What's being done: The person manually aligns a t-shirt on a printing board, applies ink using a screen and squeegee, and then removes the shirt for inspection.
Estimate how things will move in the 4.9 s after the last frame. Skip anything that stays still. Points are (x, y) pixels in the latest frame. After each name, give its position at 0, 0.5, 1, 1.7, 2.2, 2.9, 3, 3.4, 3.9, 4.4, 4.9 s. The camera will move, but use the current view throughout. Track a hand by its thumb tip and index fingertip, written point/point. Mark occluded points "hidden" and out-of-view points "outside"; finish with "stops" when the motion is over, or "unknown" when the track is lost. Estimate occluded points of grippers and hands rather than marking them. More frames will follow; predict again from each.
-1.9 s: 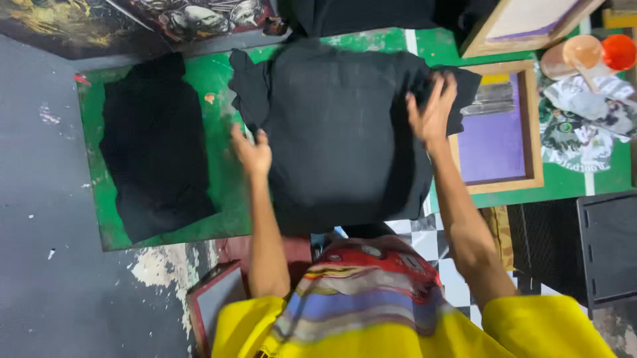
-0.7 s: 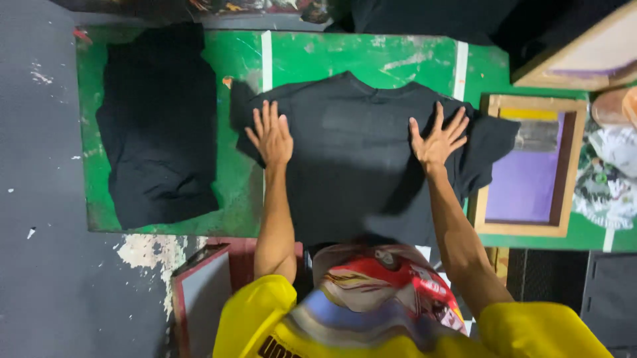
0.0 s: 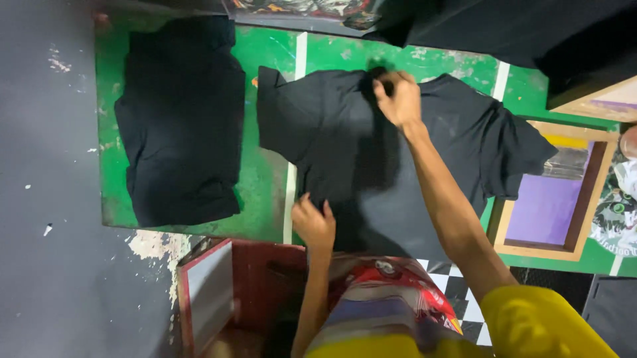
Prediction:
black t-shirt: (390, 164) (391, 165) (384, 169) (406, 185) (399, 175) (392, 155) (391, 149) (389, 137) (381, 153) (374, 151) (377, 149)
left hand: (325, 202)/(307, 194) (316, 234)/(308, 229) (314, 215)/(303, 212) (318, 228)/(314, 225) (333, 148)/(333, 134) (336, 72)/(330, 57) (319, 93)/(313, 87) (310, 207)/(306, 209) (309, 214)/(294, 207) (306, 203)/(303, 200) (304, 217)/(289, 209)
right hand: (375, 83)/(379, 81) (364, 67)/(366, 63) (379, 85)/(382, 82) (445, 54)/(444, 59) (455, 152)/(475, 140) (459, 129)/(488, 113) (462, 142)/(490, 131) (446, 225)/(448, 228) (457, 218)/(455, 221) (424, 217)/(424, 218) (432, 229)/(447, 228)

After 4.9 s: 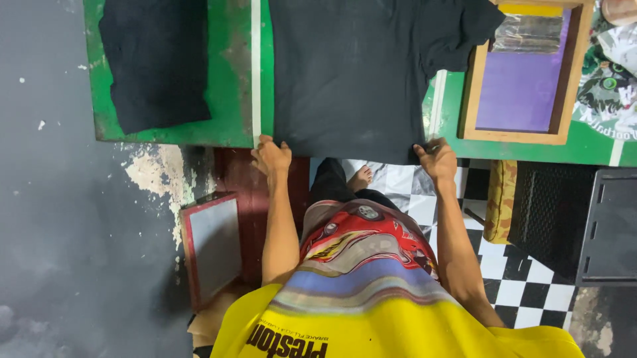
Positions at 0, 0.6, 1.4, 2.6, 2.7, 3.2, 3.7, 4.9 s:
black t-shirt: (348, 65) (398, 69) (427, 51) (383, 62) (380, 61) (384, 53) (384, 68) (389, 53)
left hand: (283, 145)/(268, 138) (421, 9)/(421, 1) outside (313, 126)/(306, 125) (312, 129)/(305, 126) (323, 101)/(318, 82) (363, 36)/(350, 4) (346, 129)/(339, 106)
right hand: (415, 147)/(431, 145) (409, 161)/(410, 166) (431, 173)/(430, 175) (439, 139)/(439, 148) (436, 139)/(443, 149) (435, 99)/(451, 89) (416, 49)/(440, 23) (427, 128)/(446, 108)

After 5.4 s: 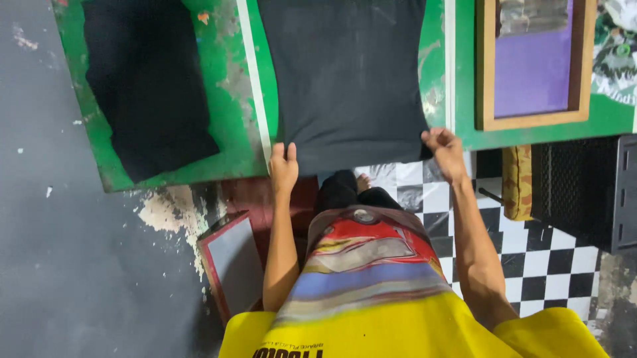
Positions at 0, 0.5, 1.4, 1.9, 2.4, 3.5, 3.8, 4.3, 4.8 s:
black t-shirt: (346, 68) (342, 67) (345, 79) (344, 64) (334, 59) (365, 74) stops
small wooden screen frame with purple mesh: (535, 52) (535, 52) (535, 52) (535, 52) (535, 52) (548, 62) (516, 75) (499, 77) (465, 78)
metal squeegee with yellow blade: (533, 15) (533, 15) (533, 15) (533, 15) (533, 15) (533, 15) (533, 15) (508, 38) (467, 35)
left hand: (293, 143)/(286, 147) (294, 149)/(281, 141) (323, 60)/(309, 38) (326, 111)/(313, 88) (329, 134)/(324, 131) (478, 86)/(466, 79) (458, 95)/(436, 83) (440, 93)/(424, 79) (406, 87)/(395, 82)
right hand: (426, 139)/(428, 136) (415, 136)/(427, 131) (361, 59)/(381, 29) (368, 102)/(384, 73) (397, 123)/(406, 113) (592, 77)/(615, 63) (546, 89)/(568, 73) (530, 94)/(553, 73) (503, 91)/(523, 78)

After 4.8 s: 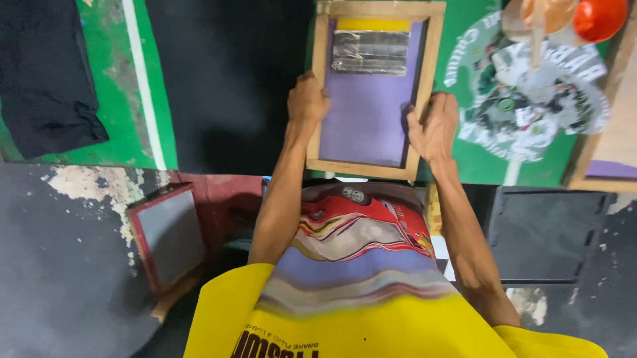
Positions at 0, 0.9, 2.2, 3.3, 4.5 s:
small wooden screen frame with purple mesh: (372, 92) (267, 83) (275, 56) (276, 53) (277, 47)
metal squeegee with yellow blade: (371, 47) (269, 40) (280, 31) (284, 102) (281, 112)
left hand: (325, 92)/(315, 85) (243, 84)/(229, 78) (277, 55)/(284, 22) (292, 111)/(291, 91) (289, 133)/(295, 110)
right hand: (411, 110)/(430, 99) (324, 91)/(343, 78) (333, 92)/(340, 72) (336, 87)/(343, 66) (336, 88)/(342, 66)

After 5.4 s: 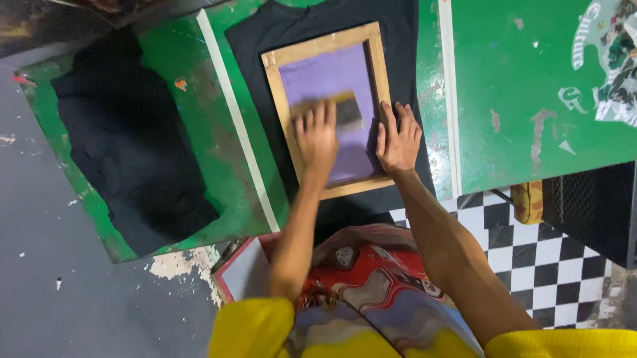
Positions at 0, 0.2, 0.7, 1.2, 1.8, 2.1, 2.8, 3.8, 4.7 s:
metal squeegee with yellow blade: (326, 114) (340, 172) (326, 72) (339, 167) (320, 66) (331, 150) (329, 66) (325, 69) (330, 84)
left hand: (329, 135)/(330, 104) (339, 181)/(340, 158) (324, 89)/(325, 63) (340, 177)/(342, 155) (317, 80)/(319, 53) (334, 163)/(335, 136) (326, 82)/(330, 55) (318, 190)/(306, 172) (312, 197)/(306, 180)
right hand: (381, 126)/(385, 103) (380, 125)/(383, 102) (380, 125)/(384, 103) (380, 122)/(384, 100) (380, 124)/(384, 100) (379, 122)/(383, 98) (379, 124)/(383, 101) (370, 147)/(379, 119) (384, 190)/(389, 168)

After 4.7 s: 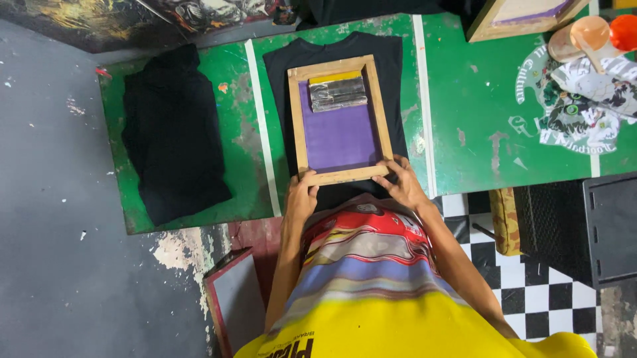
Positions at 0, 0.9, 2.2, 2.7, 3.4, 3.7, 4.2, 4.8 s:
metal squeegee with yellow blade: (337, 92) (336, 90) (336, 99) (334, 96) (339, 151) (337, 92) (338, 152) (335, 93)
left hand: (316, 187)/(312, 171) (314, 185)/(310, 171) (335, 128)/(341, 90) (332, 107)/(333, 83) (339, 162)/(343, 147) (331, 105)/(335, 84) (336, 171)/(340, 145) (332, 113)/(332, 84)
right hand: (376, 180)/(380, 163) (374, 177)/(379, 163) (373, 130)/(376, 114) (375, 129)/(375, 112) (376, 127)/(376, 107) stops

